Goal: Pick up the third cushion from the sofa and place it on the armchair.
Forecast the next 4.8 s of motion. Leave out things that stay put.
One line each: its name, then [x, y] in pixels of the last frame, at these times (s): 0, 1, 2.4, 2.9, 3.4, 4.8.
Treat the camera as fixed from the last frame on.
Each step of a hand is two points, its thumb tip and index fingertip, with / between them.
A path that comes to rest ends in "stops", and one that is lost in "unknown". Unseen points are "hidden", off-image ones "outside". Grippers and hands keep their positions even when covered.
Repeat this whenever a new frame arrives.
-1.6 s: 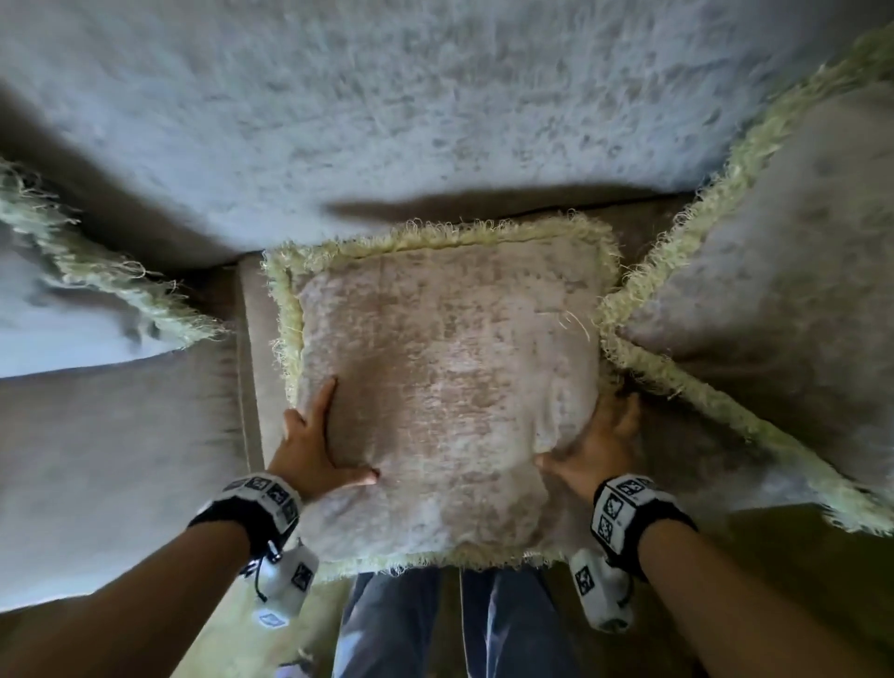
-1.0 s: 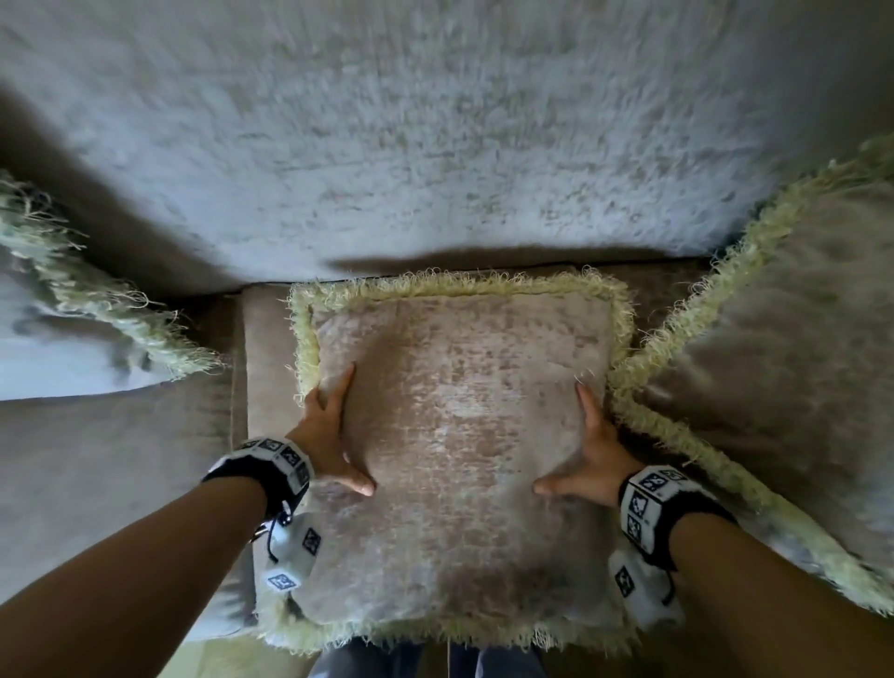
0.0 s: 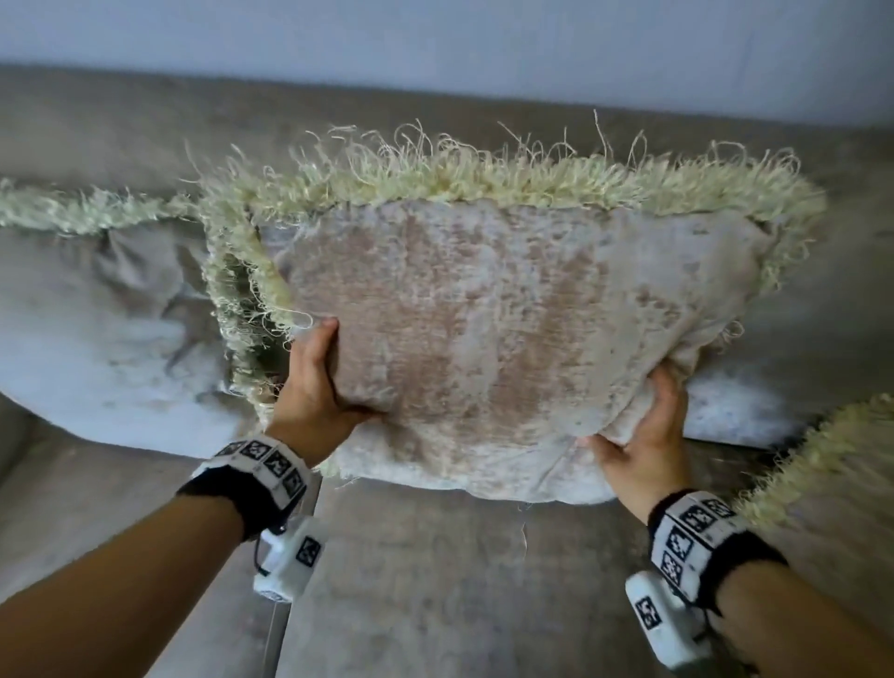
beige velvet cushion with yellow fringe: [496, 335] [499, 378] [481, 377] [525, 383] stops
beige fringed cushion with loose threads: [838, 503] [838, 503] [838, 503] [838, 503] [838, 503] [893, 602]
left hand: [382, 415]/[333, 320] [425, 432]/[426, 362] [449, 495]/[451, 480] [752, 590]/[739, 563] outside [890, 582]/[845, 473]
right hand: [594, 435]/[647, 361] [558, 442]/[591, 372] [620, 529]/[619, 530] [882, 645]/[861, 621] outside outside

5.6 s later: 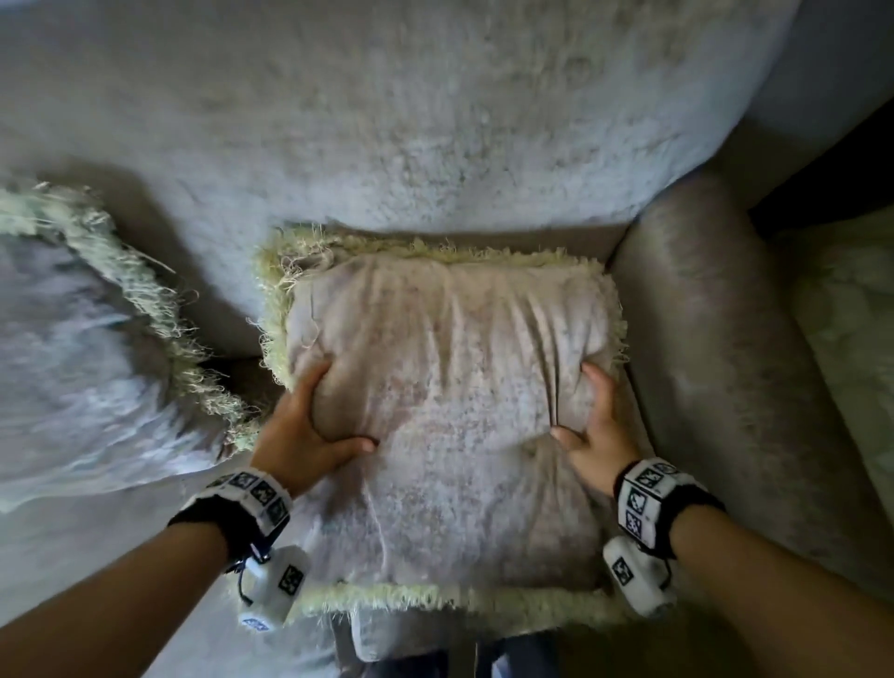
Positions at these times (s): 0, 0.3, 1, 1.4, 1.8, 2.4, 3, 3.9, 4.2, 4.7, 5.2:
beige fringed cushion with loose threads: [447, 419] [411, 281] [427, 272] [430, 271] [456, 251] [475, 255] [460, 267] [461, 267] [468, 226] [480, 262] [473, 252]
left hand: [379, 447]/[331, 360] [339, 373]/[251, 291] [344, 379]/[262, 312] [370, 339]/[282, 290] [371, 328]/[308, 303] [388, 326]/[330, 303] [371, 411]/[343, 363] [389, 379]/[349, 340] [359, 343]/[348, 295] [350, 300]/[342, 236] [383, 302]/[333, 229]
right hand: [558, 428]/[586, 364] [555, 314]/[590, 241] [539, 317]/[593, 244] [507, 294]/[572, 254] [572, 265]/[604, 235] [588, 272]/[636, 240] [547, 252]/[535, 194] [512, 248]/[502, 178] [598, 223]/[604, 147] [596, 274]/[626, 207] [566, 272]/[616, 179]

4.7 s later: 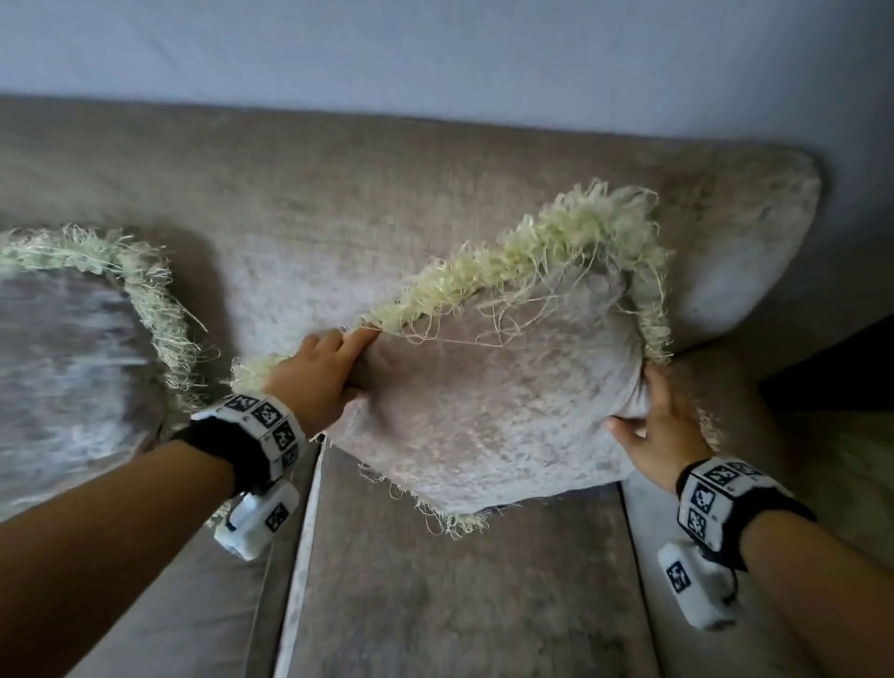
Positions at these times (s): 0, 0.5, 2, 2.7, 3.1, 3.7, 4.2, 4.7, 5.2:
beige velvet cushion with yellow fringe: [70, 363] [70, 363] [70, 363] [70, 363] [70, 363] [70, 363] [70, 363] [70, 363] [17, 392]
beige fringed cushion with loose threads: [496, 384] [490, 376] [500, 377] [496, 378] [502, 402] stops
left hand: [361, 393]/[370, 331] [394, 404]/[365, 325] [400, 396]/[374, 371] [381, 422]/[367, 360] [352, 406]/[347, 362] outside outside outside outside
right hand: [607, 420]/[643, 362] [578, 414]/[636, 336] [589, 380]/[631, 353] [608, 442]/[640, 370] [667, 407]/[669, 358] [249, 307]/[292, 268] outside/[18, 261] outside outside

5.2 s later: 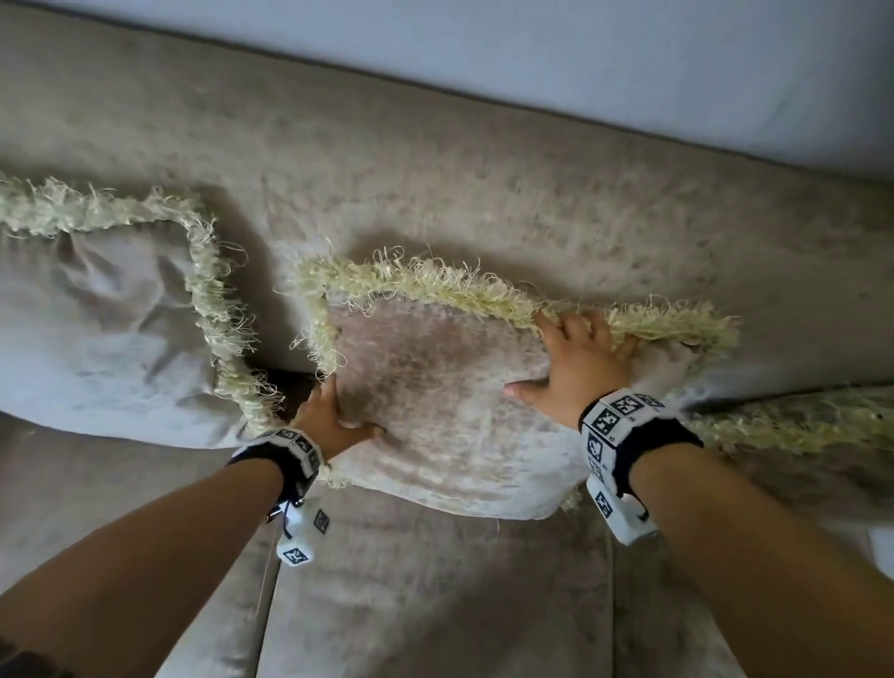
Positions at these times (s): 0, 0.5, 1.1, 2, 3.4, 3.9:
beige velvet cushion with yellow fringe: [468, 396] [476, 403] [520, 376] [514, 386] [552, 359] [518, 372]
left hand: [386, 429]/[339, 378] [390, 432]/[365, 420] [441, 369]/[435, 327] [434, 402]/[450, 324] [430, 390]/[437, 318] [424, 367]/[433, 310]
right hand: [505, 383]/[537, 310] [553, 393]/[566, 348] [626, 406]/[654, 390] [584, 424]/[632, 359] [686, 415]/[723, 369] [627, 405]/[646, 364]

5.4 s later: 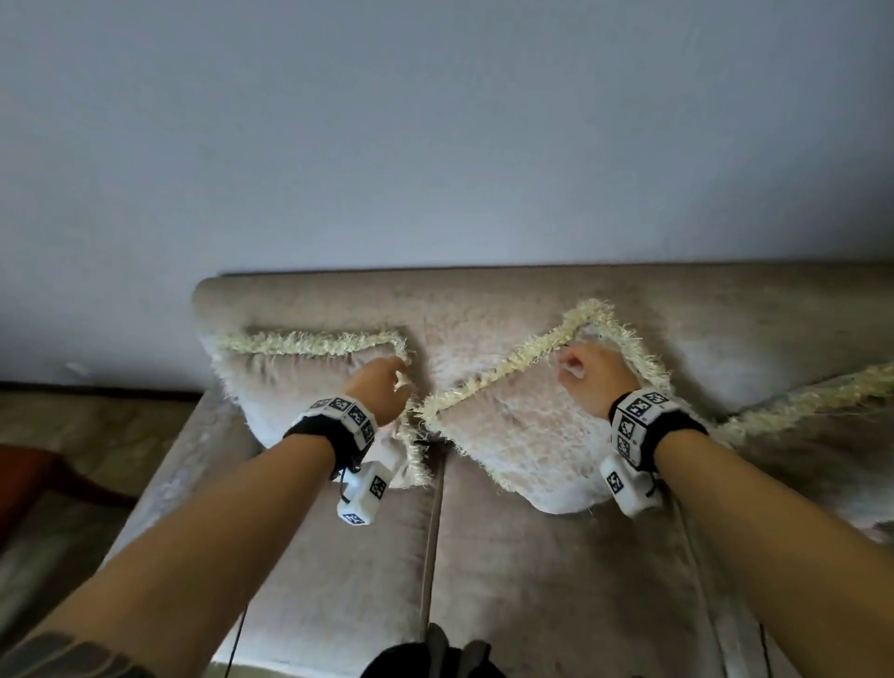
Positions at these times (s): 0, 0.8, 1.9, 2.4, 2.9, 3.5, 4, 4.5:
grey-beige velvet cushion with yellow fringe: [307, 391] [307, 391] [320, 401] [312, 375] [321, 384] [294, 374] [321, 389] [313, 380]
left hand: [413, 382]/[410, 377] [202, 408]/[203, 396] [270, 422]/[271, 403] [257, 374]/[266, 341] [277, 404]/[276, 354] [238, 387]/[246, 362] [275, 396]/[274, 370] [263, 381]/[264, 353]
right hand: [560, 371]/[559, 369] [296, 363]/[303, 352] [339, 385]/[333, 370] [345, 375]/[350, 366] [331, 398]/[357, 361] [321, 389]/[329, 370] [347, 400]/[362, 383] [348, 392]/[361, 365]

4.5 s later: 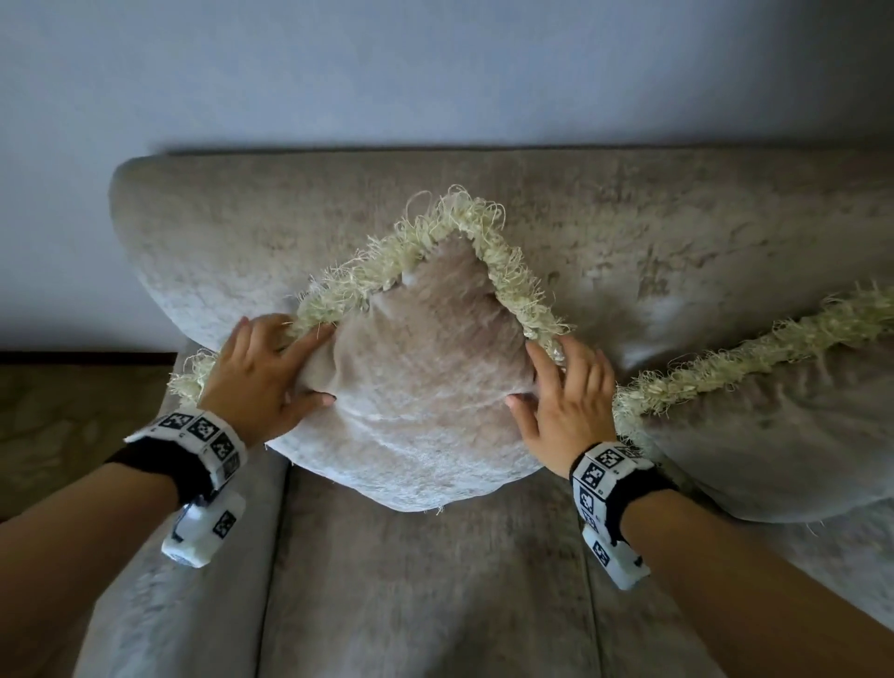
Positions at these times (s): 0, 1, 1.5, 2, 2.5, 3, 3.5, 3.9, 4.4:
grey-beige velvet cushion with yellow fringe: [419, 370] [409, 382] [415, 384] [398, 367] [397, 386] [403, 385] [419, 394] stops
left hand: [337, 388]/[317, 325] [295, 404]/[318, 347] [326, 374]/[315, 303] [285, 365]/[281, 313] [285, 365]/[291, 330] [273, 383]/[300, 317] [332, 385]/[385, 323] [289, 347]/[312, 303] outside
right hand: [510, 396]/[538, 345] [509, 405]/[477, 340] [488, 369]/[515, 303] [508, 332]/[487, 282] [483, 347]/[488, 305] [492, 363]/[489, 294] [452, 419]/[421, 346] [454, 317]/[440, 283] [445, 201]/[446, 69]

